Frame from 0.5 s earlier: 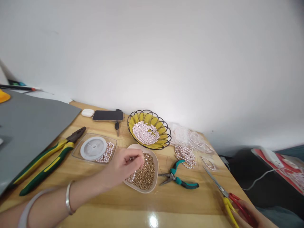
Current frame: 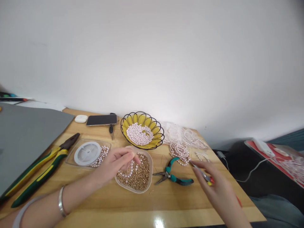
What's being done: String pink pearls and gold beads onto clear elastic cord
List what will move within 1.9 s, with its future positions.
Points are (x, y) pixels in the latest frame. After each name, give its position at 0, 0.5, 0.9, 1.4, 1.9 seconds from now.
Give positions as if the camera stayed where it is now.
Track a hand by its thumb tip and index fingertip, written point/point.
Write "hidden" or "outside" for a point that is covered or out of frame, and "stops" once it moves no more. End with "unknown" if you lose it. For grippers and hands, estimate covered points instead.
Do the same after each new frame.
strand of pink pearls and gold beads: (127, 171) (129, 162) (130, 160) (131, 163) (130, 166)
left hand: (134, 153)/(137, 165) (132, 149)/(138, 152) (133, 150)/(140, 152) (136, 153)/(136, 162) (137, 156)/(136, 166)
right hand: (193, 170)/(191, 166) (128, 158)/(132, 159) (137, 155)/(140, 161) (139, 155)/(141, 161) (141, 153)/(141, 160)

